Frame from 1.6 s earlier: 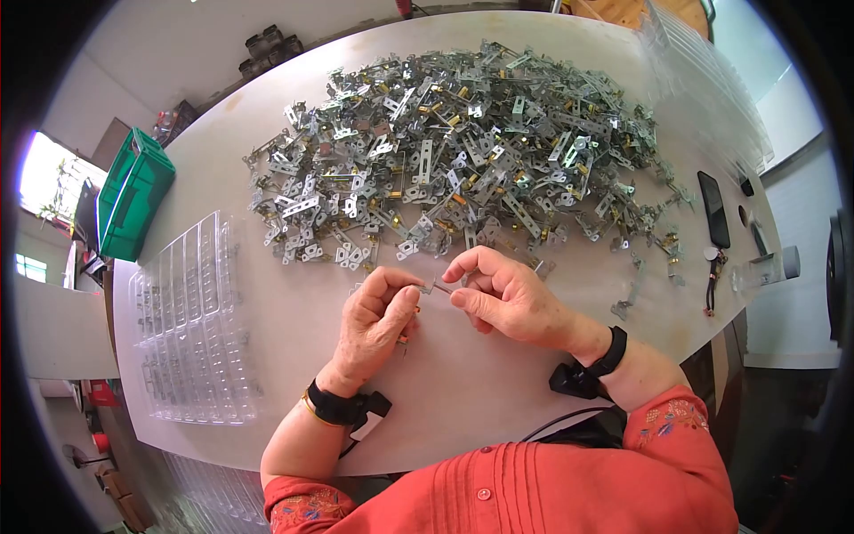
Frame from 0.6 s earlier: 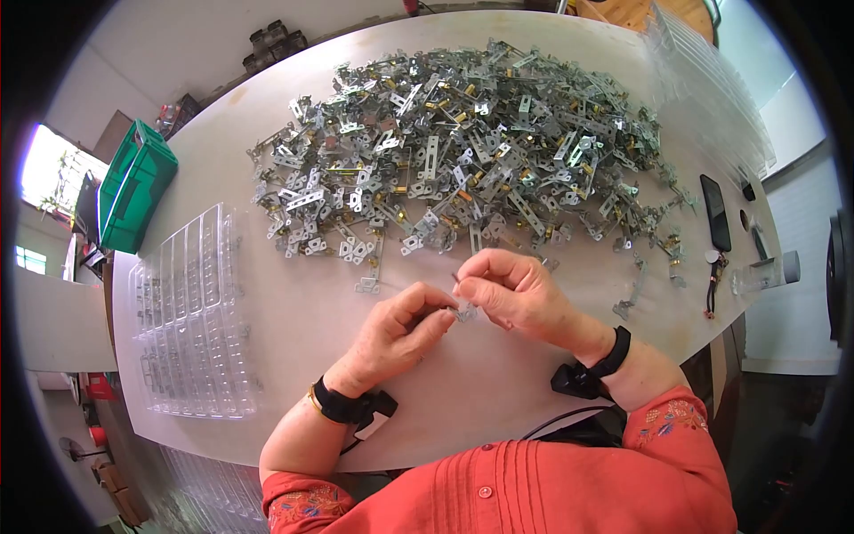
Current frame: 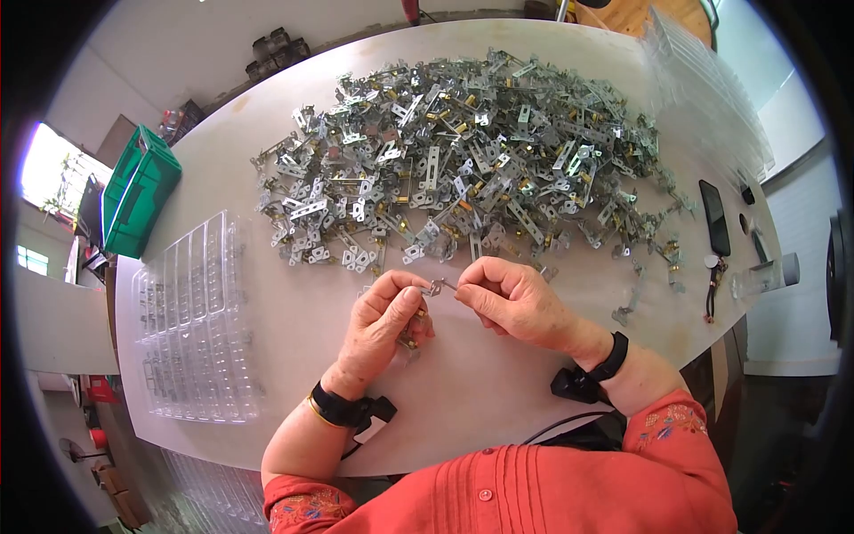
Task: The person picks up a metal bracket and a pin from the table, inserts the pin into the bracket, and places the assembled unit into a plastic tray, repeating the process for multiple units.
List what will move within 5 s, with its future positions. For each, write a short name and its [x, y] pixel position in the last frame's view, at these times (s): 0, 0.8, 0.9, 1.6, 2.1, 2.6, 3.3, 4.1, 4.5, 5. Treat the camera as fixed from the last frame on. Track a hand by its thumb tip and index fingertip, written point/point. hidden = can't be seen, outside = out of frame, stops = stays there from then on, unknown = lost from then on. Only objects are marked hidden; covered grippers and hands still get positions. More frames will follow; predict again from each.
metal hinge bracket with brass roller: [423, 310] [449, 319] [453, 319] [453, 321] [451, 299] [455, 303] [434, 282] [444, 291] [443, 283] [462, 297]
thin metal pin: [450, 286] [445, 301] [449, 299] [455, 302] [453, 289] [466, 269] [445, 293] [444, 300] [463, 264] [467, 272]
left hand: [411, 287]/[424, 288] [442, 320]/[446, 311] [444, 324]/[444, 316] [460, 342]/[447, 332] [446, 320]/[439, 303] [438, 308]/[459, 316] [425, 299]/[426, 287] [436, 309]/[430, 291] [424, 302]/[427, 293] [446, 324]/[453, 315]
right hand: [464, 292]/[464, 299] [464, 301]/[455, 298] [462, 306]/[458, 302] [464, 316]/[460, 310] [464, 296]/[458, 290] [475, 275]/[468, 271] [463, 303]/[460, 299] [460, 313]/[456, 311] [474, 281]/[468, 276] [482, 280]/[473, 271]

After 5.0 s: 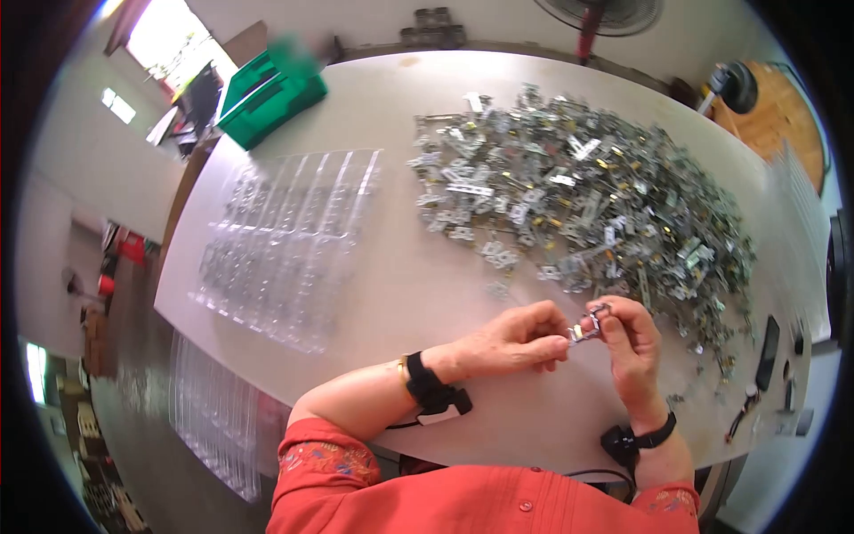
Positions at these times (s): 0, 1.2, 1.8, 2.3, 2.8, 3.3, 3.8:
metal hinge bracket with brass roller: [586, 328] [580, 312] [558, 290] [361, 132] [243, 185] stops
thin metal pin: [599, 310] [626, 297] [556, 367] [556, 365] [553, 364] [554, 364] hidden
left hand: [565, 345]/[566, 341] [559, 339]/[555, 323] [553, 296]/[544, 281] [351, 155]/[349, 155] [250, 197]/[247, 201] [259, 201]/[257, 202] [264, 199]/[261, 200]
right hand: [607, 321]/[605, 311] [623, 311]/[617, 309] [567, 374]/[565, 374] stops

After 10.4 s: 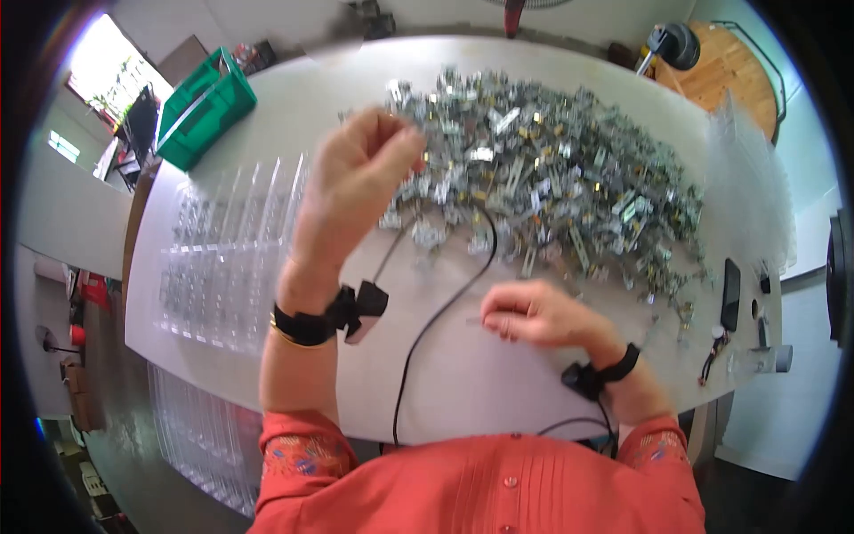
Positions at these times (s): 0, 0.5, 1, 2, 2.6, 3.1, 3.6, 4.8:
thin metal pin: [475, 320] [486, 314] [481, 331] [471, 360] [468, 350] [471, 349] [473, 347] [529, 239]
metal hinge bracket with brass roller: [436, 257] [436, 257] [436, 257] [441, 244] [446, 248] [433, 266] [473, 280] [512, 273]

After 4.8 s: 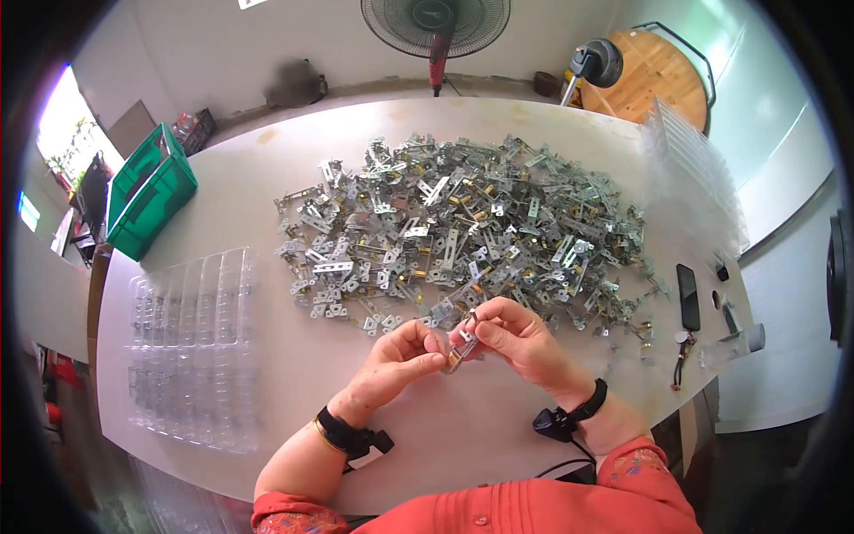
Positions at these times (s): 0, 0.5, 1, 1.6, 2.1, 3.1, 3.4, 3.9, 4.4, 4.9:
thin metal pin: [471, 315] [456, 312] [437, 313] [478, 296] [446, 332] [448, 332] [444, 332] [456, 330] stops
metal hinge bracket with brass roller: [460, 350] [458, 346] [450, 341] [429, 338] [431, 328] [436, 333] [441, 340] [463, 354] [420, 329] [424, 327]
left hand: [441, 357]/[435, 350] [437, 351]/[436, 352] [451, 366]/[442, 344] [421, 334]/[432, 336] [412, 323]/[430, 338] [427, 336]/[431, 340] [434, 342]/[433, 345] [446, 352]/[444, 353] [405, 319]/[423, 331] [410, 322]/[424, 335]
right hand: [483, 327]/[470, 322] [465, 319]/[457, 317] [445, 327]/[442, 321] [482, 309]/[479, 307] [459, 340]/[455, 344] [462, 338]/[459, 331] [458, 342]/[453, 333] [469, 331]/[467, 332] [462, 340]/[460, 344] [461, 341]/[460, 345]

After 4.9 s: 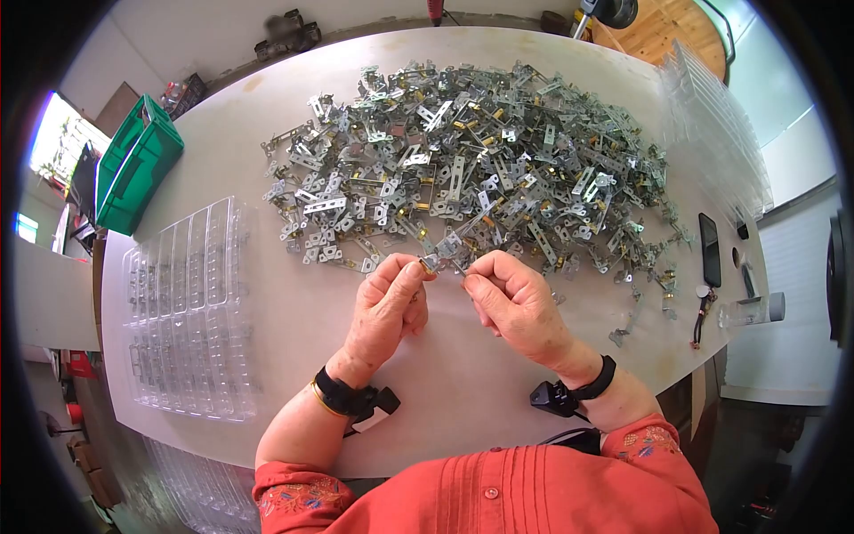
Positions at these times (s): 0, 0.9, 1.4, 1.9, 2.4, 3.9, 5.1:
thin metal pin: [459, 270] [464, 272] [482, 258] [489, 248] [495, 239] [447, 284] [459, 273]
metal hinge bracket with brass roller: [430, 267] [455, 285] [471, 306] [446, 292] [449, 267] [430, 281] [419, 288]
left hand: [411, 263]/[428, 277] [434, 281]/[440, 292] [451, 300]/[453, 312] [429, 275]/[444, 297] [404, 270]/[438, 248] [428, 283]/[439, 280] [420, 276]/[436, 285]
right hand: [471, 283]/[469, 288] [476, 274]/[460, 278] [486, 271]/[487, 276] [469, 306]/[471, 299] [502, 256]/[491, 253] [463, 297]/[463, 297] [471, 283]/[470, 290]

